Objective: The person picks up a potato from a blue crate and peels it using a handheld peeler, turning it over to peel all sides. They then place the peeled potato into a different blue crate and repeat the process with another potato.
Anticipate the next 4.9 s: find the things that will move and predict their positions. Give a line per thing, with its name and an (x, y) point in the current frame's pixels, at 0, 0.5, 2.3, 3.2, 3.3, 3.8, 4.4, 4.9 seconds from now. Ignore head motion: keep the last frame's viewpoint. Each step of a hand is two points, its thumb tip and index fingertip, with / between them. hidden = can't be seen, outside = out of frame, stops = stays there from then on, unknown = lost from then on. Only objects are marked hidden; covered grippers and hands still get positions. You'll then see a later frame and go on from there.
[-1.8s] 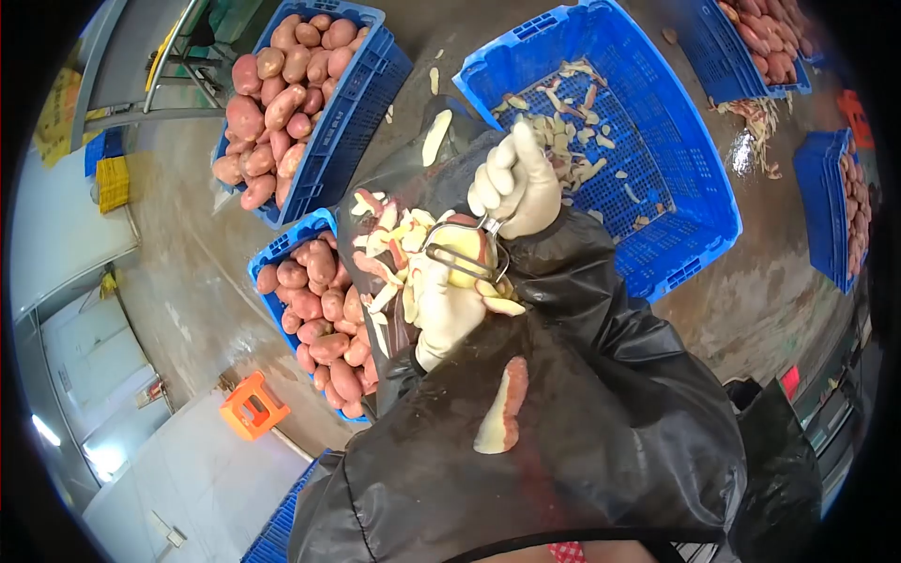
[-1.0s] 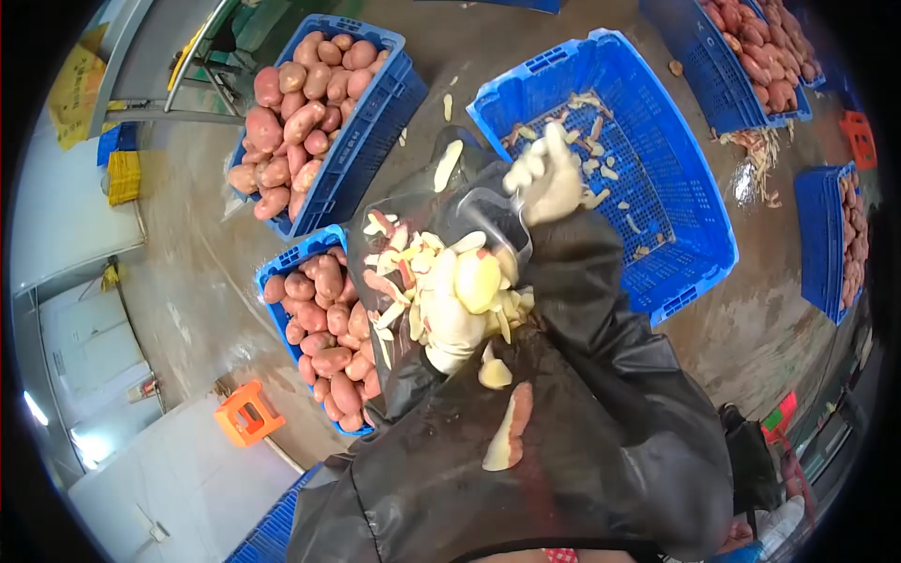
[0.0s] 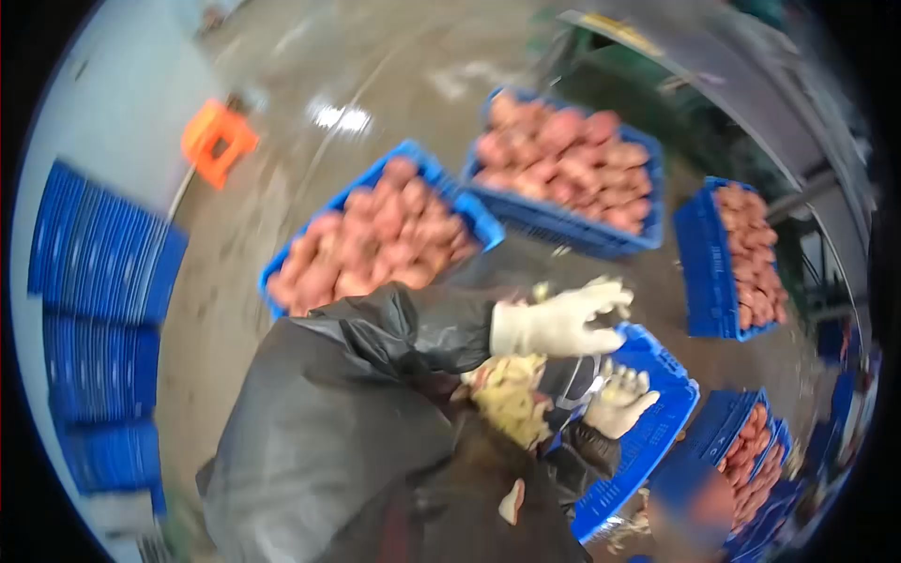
metal handheld peeler: (580, 384) (562, 383) (594, 413) (585, 407) (586, 402) (594, 396) stops
oval red potato: hidden (389, 204) (556, 400) (563, 389) (575, 394) (578, 394) (582, 397) (568, 386)
left hand: (614, 332)/(622, 297) (397, 229)/(400, 208) (553, 397)/(561, 374) (558, 397)/(567, 370) (566, 411)/(580, 375) (564, 422)/(585, 382) (581, 412)/(592, 381) (572, 367)/(567, 372)
right hand: (656, 395)/(640, 381) (639, 372)/(619, 356) (645, 422)/(627, 420) (645, 418)/(626, 417) (645, 407)/(629, 408) (651, 402)/(636, 402) (643, 408)/(626, 407) (643, 408)/(628, 409)

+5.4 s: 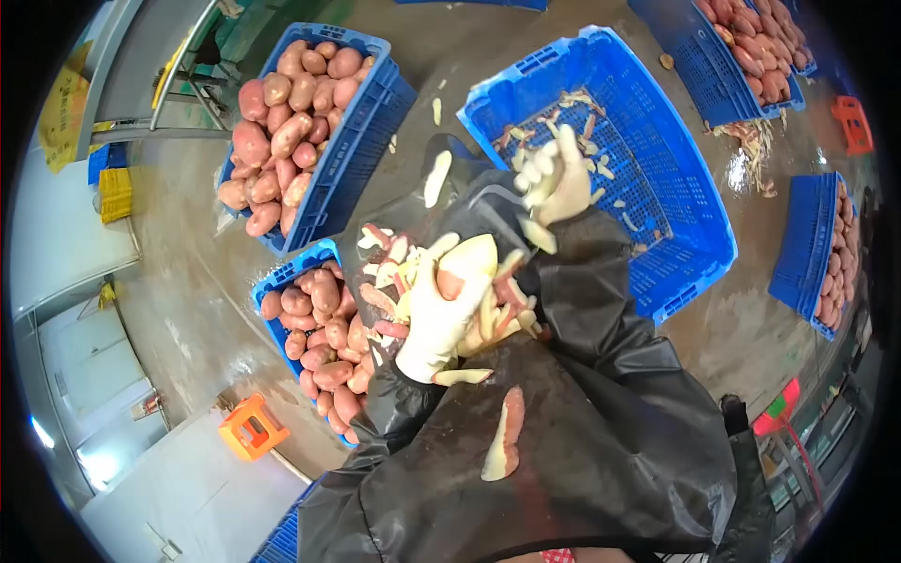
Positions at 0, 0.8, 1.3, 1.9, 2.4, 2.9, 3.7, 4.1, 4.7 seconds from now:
metal handheld peeler: (498, 208) (495, 258) (481, 248) (482, 273) (487, 236) (507, 219) (504, 286) (495, 271) (501, 239)
oval red potato: (465, 267) (475, 296) (466, 295) (472, 291) (460, 278) (462, 293) (490, 292) (483, 293) (462, 291)
left hand: (482, 274)/(457, 248) (493, 316)/(473, 277) (493, 310)/(452, 261) (491, 311)/(467, 256) (463, 310)/(459, 266) (446, 309)/(452, 257) (516, 316)/(495, 261) (511, 319)/(488, 267) (467, 317)/(464, 257)
right hand: (562, 131)/(551, 159) (553, 159)/(537, 191) (540, 147)/(523, 177) (536, 172)/(526, 199) (550, 149)/(532, 186) (568, 144)/(553, 170) (546, 162)/(535, 201) (547, 146)/(539, 184) (560, 152)/(542, 187)

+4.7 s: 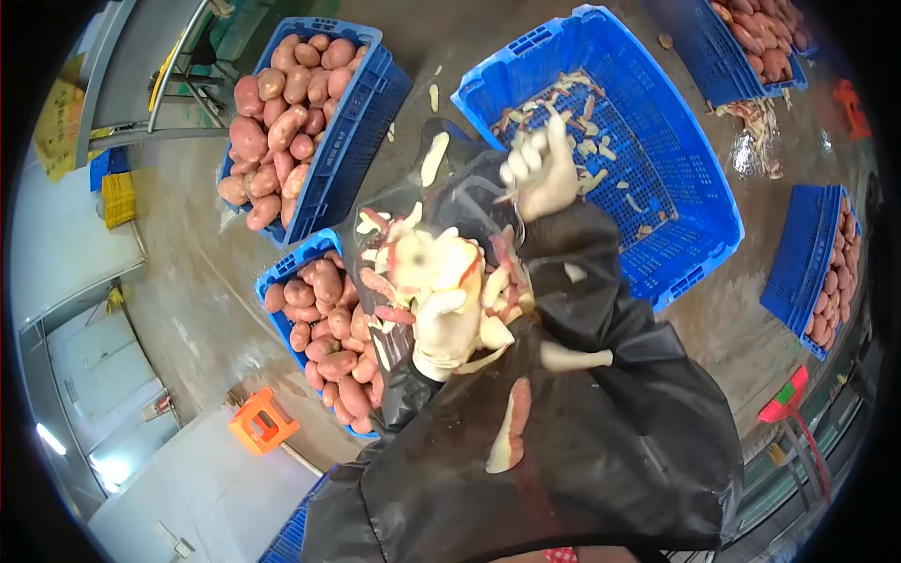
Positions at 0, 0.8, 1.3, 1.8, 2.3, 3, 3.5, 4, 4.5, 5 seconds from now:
metal handheld peeler: (496, 218) (490, 203) (498, 245) (475, 231) (469, 238) (435, 231) (499, 190) (500, 270) (486, 264) (477, 252)
long red potato: hidden hidden hidden hidden hidden hidden (442, 255) (479, 279) (474, 273) (461, 265)
left hand: (462, 299)/(458, 239) (477, 294)/(461, 236) (454, 290)/(482, 246) (457, 285)/(430, 232) unknown
right hand: (553, 127)/(535, 163) (541, 119)/(525, 149) (563, 132)/(546, 173) (516, 116)/(514, 140) (482, 130)/(477, 160) (456, 136)/(439, 161) (604, 110)/(571, 128) (529, 147)/(509, 189) (530, 145)/(531, 185) (521, 127)/(507, 169)

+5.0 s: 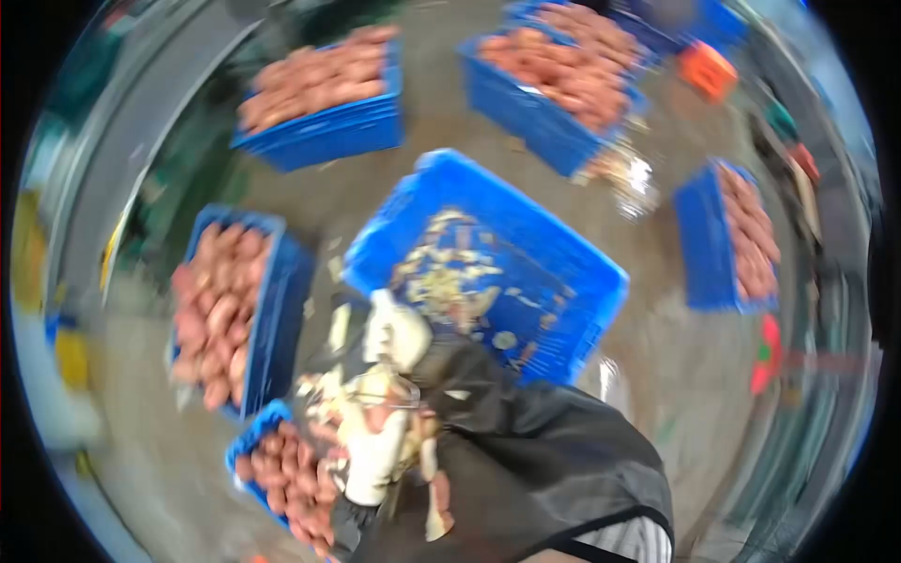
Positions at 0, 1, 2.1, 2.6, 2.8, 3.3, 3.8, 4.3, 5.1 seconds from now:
metal handheld peeler: (383, 391) (396, 377) (408, 321) (400, 380) (391, 380) (391, 361) (408, 353) (380, 393) (395, 342)
long red potato: (377, 404) (381, 403) (370, 392) (372, 384) (375, 384) (383, 392) (394, 396) (374, 415) (380, 398)
left hand: (400, 419)/(365, 393) (363, 421)/(372, 412) (387, 410)/(367, 390) (400, 407)/(350, 362) (391, 404)/(360, 362) (392, 403)/(368, 376) (413, 415)/(388, 374) (398, 427)/(356, 403) (361, 410)/(374, 392)
right hand: (386, 291)/(386, 326) (425, 275)/(419, 305) (424, 254)/(422, 279) (410, 275)/(402, 296) (420, 270)/(420, 300) (431, 266)/(417, 292) (421, 263)/(418, 289) (394, 293)/(385, 329) (422, 268)/(414, 301)

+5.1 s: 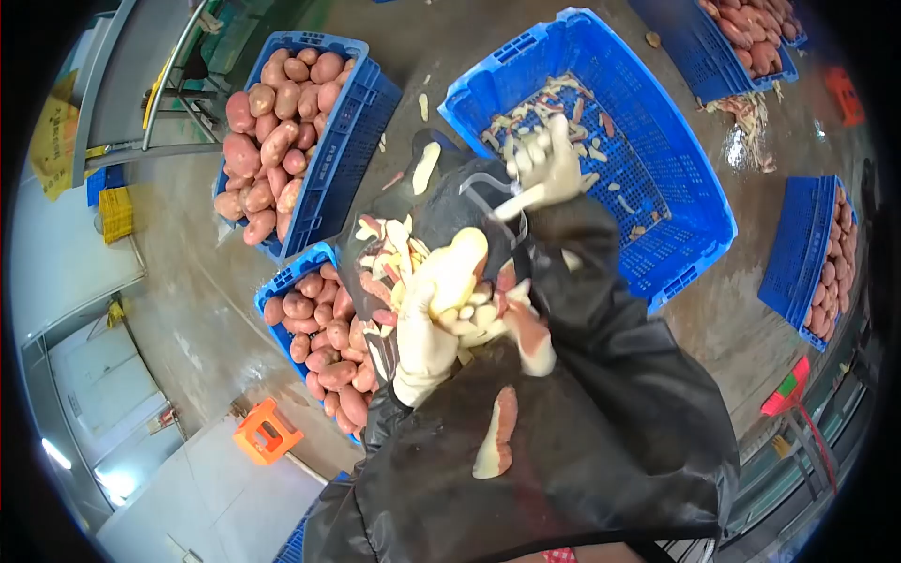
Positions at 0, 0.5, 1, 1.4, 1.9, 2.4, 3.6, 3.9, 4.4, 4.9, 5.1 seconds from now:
metal handheld peeler: (494, 205) (460, 270) (470, 265) (485, 240) (462, 275) (469, 241) (490, 220) hidden hidden hidden hidden
long red potato: (456, 272) (463, 275) (457, 268) (452, 265) (450, 281) (443, 269) (459, 274) (111, 217) hidden hidden hidden
dark gray cloth: (458, 208) (458, 208) (458, 208) (458, 208) (458, 208) (458, 208) (458, 208) (458, 208) (468, 251) (616, 170) (627, 145)
pile of potato peels: (434, 289) (434, 289) (434, 289) (434, 289) (434, 289) (434, 289) (434, 289) (434, 289) (479, 303) (600, 212) (550, 160)
left hand: (429, 282)/(449, 261) (487, 294)/(461, 253) (468, 286)/(444, 229) (431, 272)/(454, 252) (426, 277)/(463, 282) (456, 287)/(464, 278) (475, 300)/(460, 256) (150, 235)/(152, 205) (438, 304)/(394, 255) (540, 280)/(481, 210) (461, 249)/(407, 187)
right hand: (553, 126)/(533, 162) (505, 137)/(491, 177) (534, 123)/(518, 160) (533, 122)/(516, 155) (530, 130)/(521, 169) (522, 135)/(504, 175) (542, 140)/(526, 153) (582, 92)/(563, 123) (462, 230)/(463, 189) (638, 139)/(636, 123) (667, 151)/(654, 128)

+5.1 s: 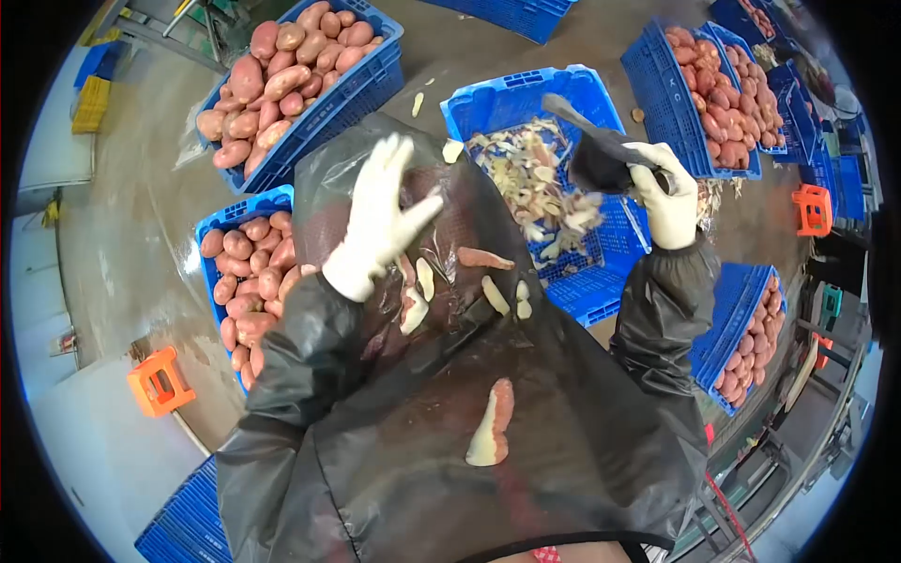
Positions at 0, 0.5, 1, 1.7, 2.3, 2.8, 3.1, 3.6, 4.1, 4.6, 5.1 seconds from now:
metal handheld peeler: hidden hidden hidden hidden hidden (435, 245) (454, 248) (444, 237) (454, 200) (441, 194) (449, 195)
plump red potato: hidden hidden hidden hidden (262, 275) (418, 263) (430, 256) (422, 243) (410, 246) (406, 234) (408, 234)
dark gray cloth: (602, 155) (592, 318) (514, 192) (413, 257) (388, 260) stops
left hand: (445, 203)/(427, 133) (533, 307)/(532, 283) (484, 286)/(505, 249) (417, 331)/(427, 298) (270, 274)/(259, 265) (437, 285)/(398, 233) (450, 283)/(412, 229) (438, 253)/(410, 214) (385, 243)/(422, 248) (433, 263)/(402, 207) (424, 258)/(402, 211)
right hand: (629, 167)/(625, 150) (668, 255)/(670, 223) (596, 209)/(631, 200) (485, 202)/(492, 178) (490, 130)/(486, 129) (513, 160)/(493, 183) (502, 149)/(483, 173) (515, 160)/(490, 179) (525, 153)/(502, 173) (507, 136)/(490, 165) (512, 144)/(491, 168)

